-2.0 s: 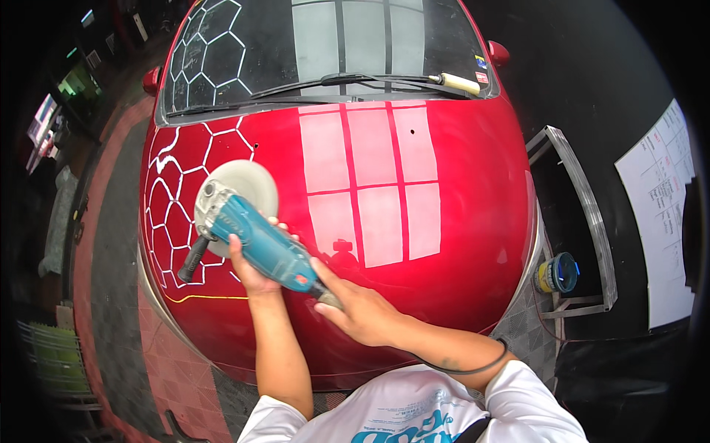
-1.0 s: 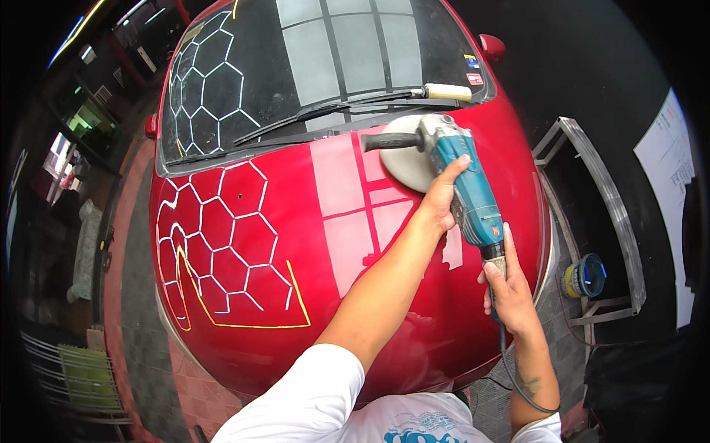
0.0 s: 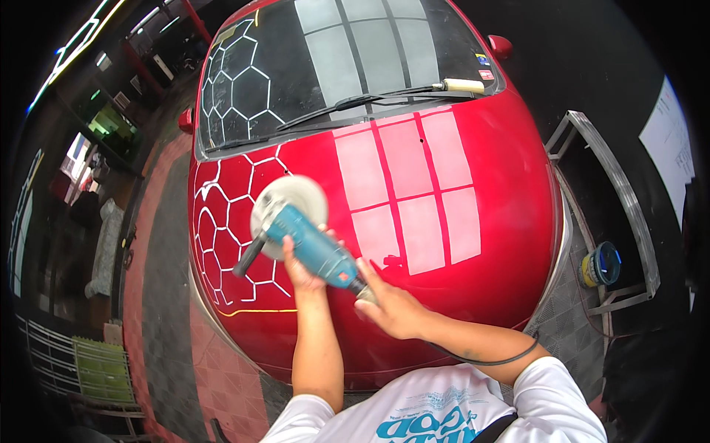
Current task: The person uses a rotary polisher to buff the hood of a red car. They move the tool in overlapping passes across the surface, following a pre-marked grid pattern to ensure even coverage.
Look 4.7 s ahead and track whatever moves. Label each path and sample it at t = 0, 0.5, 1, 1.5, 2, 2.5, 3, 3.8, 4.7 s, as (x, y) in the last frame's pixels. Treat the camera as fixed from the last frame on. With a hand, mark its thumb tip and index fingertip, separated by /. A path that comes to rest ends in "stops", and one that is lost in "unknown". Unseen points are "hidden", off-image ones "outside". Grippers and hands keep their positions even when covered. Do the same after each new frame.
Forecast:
teal rotary polisher: (297, 231) (429, 214) (293, 304) (405, 267) (506, 263) (357, 309) (387, 310) (555, 166) (526, 125)
left hand: (280, 238)/(314, 221) (437, 212)/(447, 213) (274, 306)/(302, 285) (407, 277)/(429, 270) (517, 271)/(519, 272) (347, 318)/(376, 298) (384, 326)/(406, 299) (561, 166)/(563, 173) (534, 120)/(535, 126)
right hand: (360, 302)/(366, 257) (448, 315)/(453, 300) (360, 363)/(358, 331) (445, 356)/(453, 329) (525, 324)/(501, 339) (404, 354)/(406, 360) (436, 360)/(443, 356) (593, 208)/(579, 215) (570, 153)/(559, 167)

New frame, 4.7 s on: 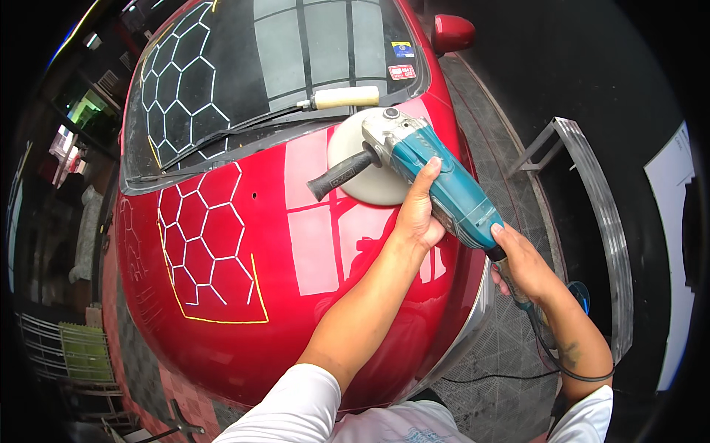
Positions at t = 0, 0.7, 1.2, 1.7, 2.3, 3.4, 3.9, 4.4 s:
teal rotary polisher: (423, 163) (264, 239) (383, 174) (254, 205) (184, 223) (170, 229) (270, 203) (209, 219)
left hand: (434, 157)/(448, 161) (248, 250)/(291, 228) (389, 171)/(409, 172) (239, 195)/(288, 191) (171, 218)/(209, 206) (159, 225)/(192, 210) (273, 199)/(308, 194) (211, 207)/(242, 204)
right hand: (497, 224)/(479, 234) (351, 353)/(354, 284) (435, 320)/(463, 252) (320, 326)/(331, 253) (235, 310)/(234, 243) (221, 306)/(215, 245) (330, 333)/(357, 265) (258, 331)/(274, 266)

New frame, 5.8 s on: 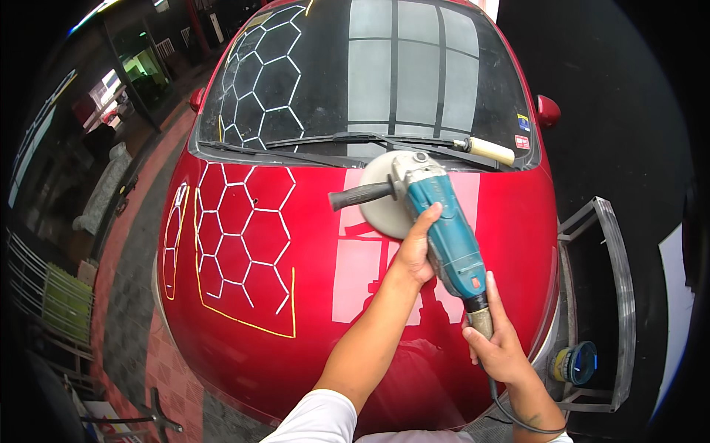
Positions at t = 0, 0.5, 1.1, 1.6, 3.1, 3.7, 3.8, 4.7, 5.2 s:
teal rotary polisher: (430, 207) (251, 227) (483, 252) (386, 232) (461, 270) (330, 303) (320, 299) (458, 230) (299, 309)
left hand: (430, 205)/(448, 211) (229, 224)/(272, 211) (490, 258)/(496, 254) (399, 233)/(407, 229) (480, 291)/(477, 272) (331, 324)/(367, 300) (316, 316)/(355, 291) (476, 243)/(475, 230) (294, 331)/(324, 298)
right hand: (463, 334)/(488, 275) (303, 316)/(303, 258) (490, 355)/(520, 319) (425, 330)/(442, 285) (481, 368)/(506, 332) (392, 394)/(396, 357) (383, 387)/(385, 348) (482, 330)/(506, 290) (371, 393)/(362, 357)

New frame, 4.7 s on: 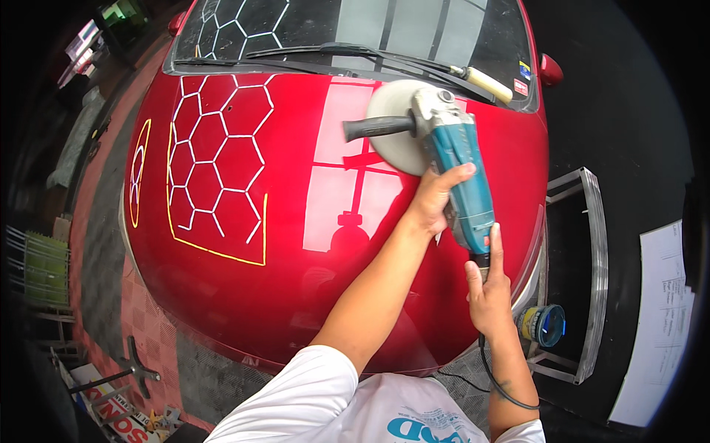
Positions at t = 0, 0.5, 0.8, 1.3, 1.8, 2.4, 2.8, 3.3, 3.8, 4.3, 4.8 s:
teal rotary polisher: (450, 153) (268, 227) (315, 249) (470, 263) (267, 309) (468, 292) (294, 330) (462, 301) (352, 319) (370, 312) (415, 330)
left hand: (471, 168)/(468, 157) (261, 252)/(296, 215) (326, 282)/(359, 248) (483, 304)/(484, 282) (276, 343)/(289, 288) (477, 330)/(478, 308) (313, 365)/(322, 310) (472, 339)/(474, 317) (372, 357)/(385, 319) (380, 350)/(395, 319) (418, 374)/(428, 345)
right hand: (469, 266)/(497, 227) (346, 328)/(337, 285) (385, 352)/(390, 314) (460, 362)/(492, 335) (350, 381)/(340, 350) (458, 380)/(487, 353) (373, 391)/(366, 365) (453, 381)/(486, 354) (393, 394)/(414, 363) (386, 394)/(419, 362) (405, 404)/(441, 380)

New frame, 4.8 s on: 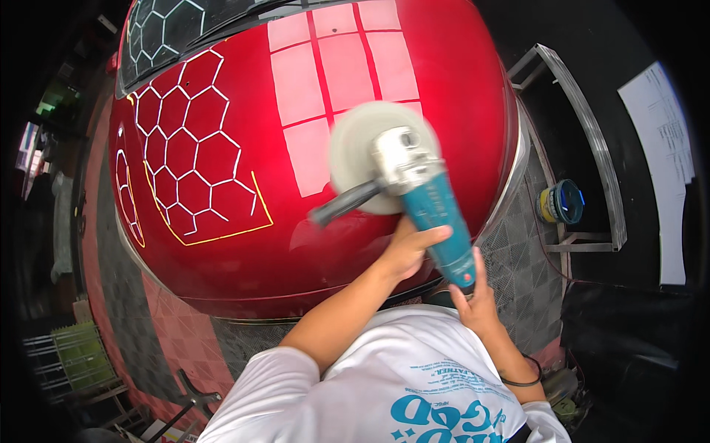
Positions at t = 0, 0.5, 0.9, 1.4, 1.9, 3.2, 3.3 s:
teal rotary polisher: (424, 195) (300, 223) (481, 206) (378, 222) (451, 179) (360, 185) (342, 196)
left hand: (446, 231)/(445, 206) (326, 252)/(331, 208) (497, 242)/(494, 224) (413, 260)/(407, 217) (471, 205)/(465, 188) (364, 209)/(386, 197) (342, 220)/(369, 208)
right hand: (451, 286)/(476, 244) (391, 295)/(390, 238) (475, 290)/(500, 260) (434, 302)/(445, 251) (488, 269)/(495, 229) (371, 294)/(405, 255) (352, 303)/(388, 265)

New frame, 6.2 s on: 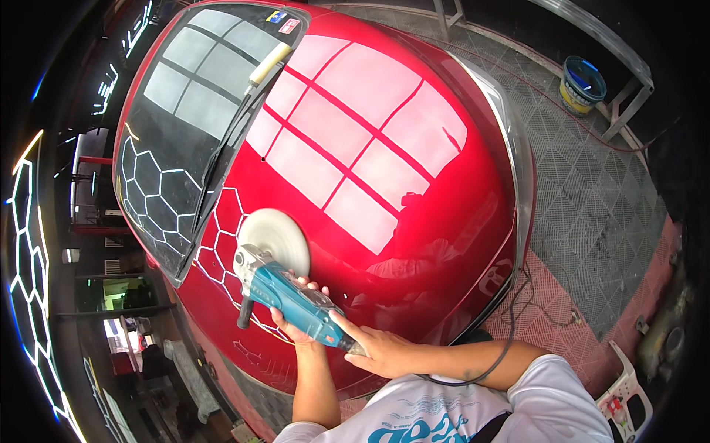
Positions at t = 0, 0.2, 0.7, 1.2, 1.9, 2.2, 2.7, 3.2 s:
teal rotary polisher: (277, 288) (449, 200) (457, 257) (348, 336) (264, 289) (341, 207) (259, 262) (199, 290)
left hand: (274, 313)/(293, 281) (336, 284)/(366, 242) (464, 305)/(473, 275) (348, 375)/(366, 342) (266, 318)/(284, 291) (345, 234)/(366, 213) (258, 288)/(279, 259) (204, 302)/(214, 275)
right hand: (346, 359)/(335, 312) (462, 318)/(482, 269) (463, 352)/(493, 314) (392, 396)/(407, 362) (332, 364)/(338, 321) (370, 320)/(417, 279) (313, 347)/(326, 299) (254, 343)/(238, 302)

